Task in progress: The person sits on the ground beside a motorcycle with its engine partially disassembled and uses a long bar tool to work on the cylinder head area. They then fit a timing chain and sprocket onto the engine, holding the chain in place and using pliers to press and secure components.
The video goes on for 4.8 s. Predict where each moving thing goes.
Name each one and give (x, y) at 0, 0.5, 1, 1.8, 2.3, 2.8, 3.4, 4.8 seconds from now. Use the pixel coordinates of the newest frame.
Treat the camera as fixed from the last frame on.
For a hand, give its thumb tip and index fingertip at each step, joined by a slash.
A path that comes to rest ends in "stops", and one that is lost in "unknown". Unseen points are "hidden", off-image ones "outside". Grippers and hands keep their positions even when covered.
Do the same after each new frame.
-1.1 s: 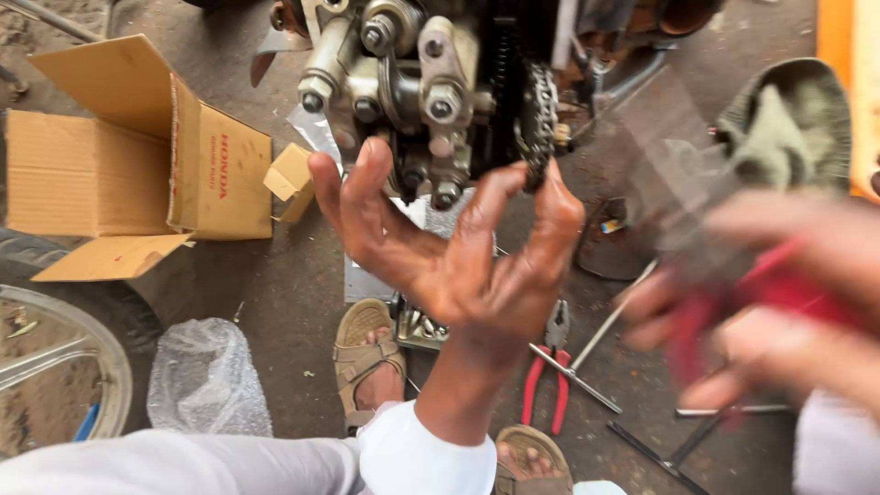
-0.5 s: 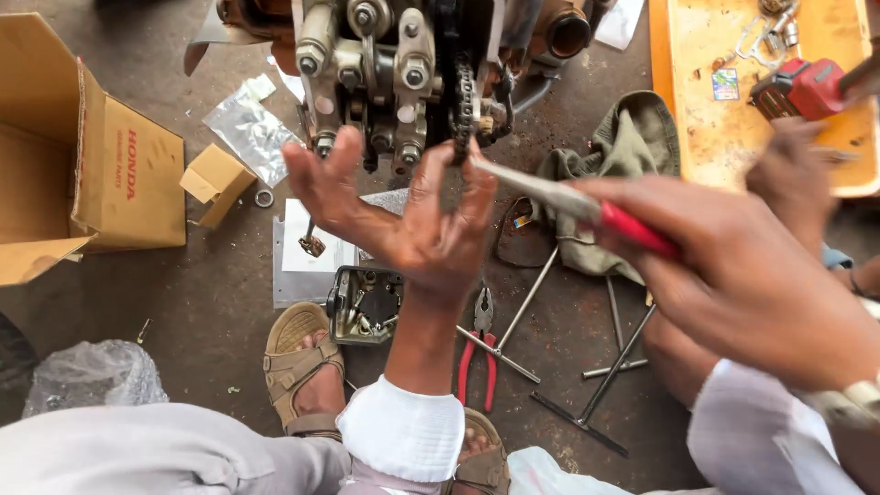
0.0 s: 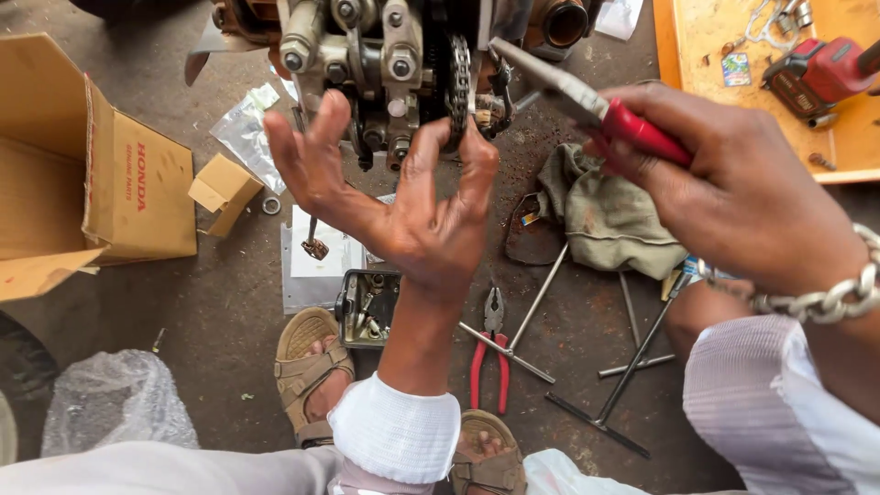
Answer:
red-handled needle-nose pliers: (602, 110) (575, 147) (546, 206) (508, 172) (503, 174) (494, 178) (475, 186) (571, 151)
cam sprocket with timing chain: (459, 88) (482, 46) (498, 92) outside hidden hidden hidden (465, 38)
left hand: (481, 133)/(403, 119) (466, 110)/(453, 107) (466, 47)/(461, 43) (521, 26)/(476, 10) (518, 24)/(478, 12) (504, 29)/(469, 33) (512, 23)/(477, 42) (445, 79)/(421, 63)
right hand: (605, 151)/(596, 117) (619, 179)/(585, 134) (588, 255)/(554, 194) (505, 223)/(493, 238) (516, 234)/(499, 233) (478, 229)/(488, 269) (452, 226)/(464, 229) (573, 187)/(556, 137)

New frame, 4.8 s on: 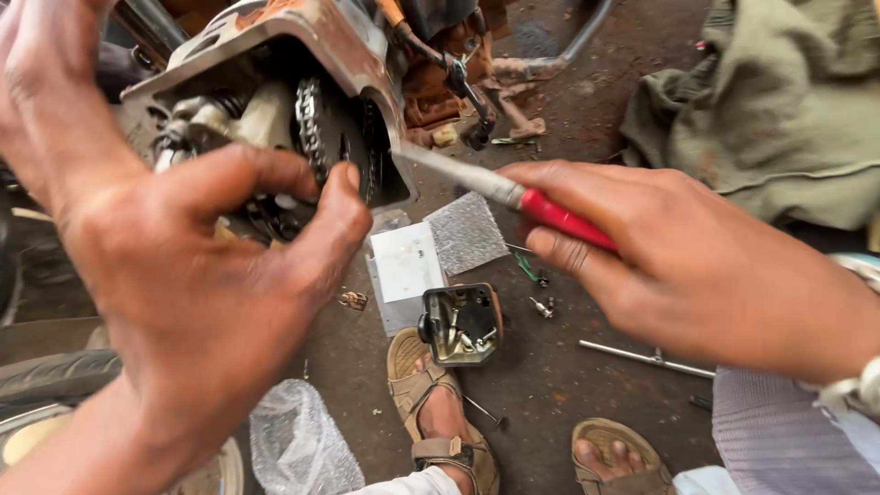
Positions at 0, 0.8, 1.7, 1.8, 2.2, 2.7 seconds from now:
red-handled needle-nose pliers: (523, 198) (463, 121) (455, 146) (489, 148) (594, 190) (605, 276)
cam sprocket with timing chain: (337, 138) (327, 142) (344, 114) (349, 112) (361, 121) (367, 164)
left hand: (328, 193)/(297, 190) (318, 204)/(294, 213) (333, 131)/(224, 81) (334, 127)/(220, 51) (338, 145)/(260, 52) (395, 170)/(370, 132)
right hand: (531, 248)/(505, 181) (513, 139)/(447, 89) (508, 179)/(442, 118) (510, 175)/(493, 118) (600, 221)/(589, 199) (636, 294)/(610, 285)

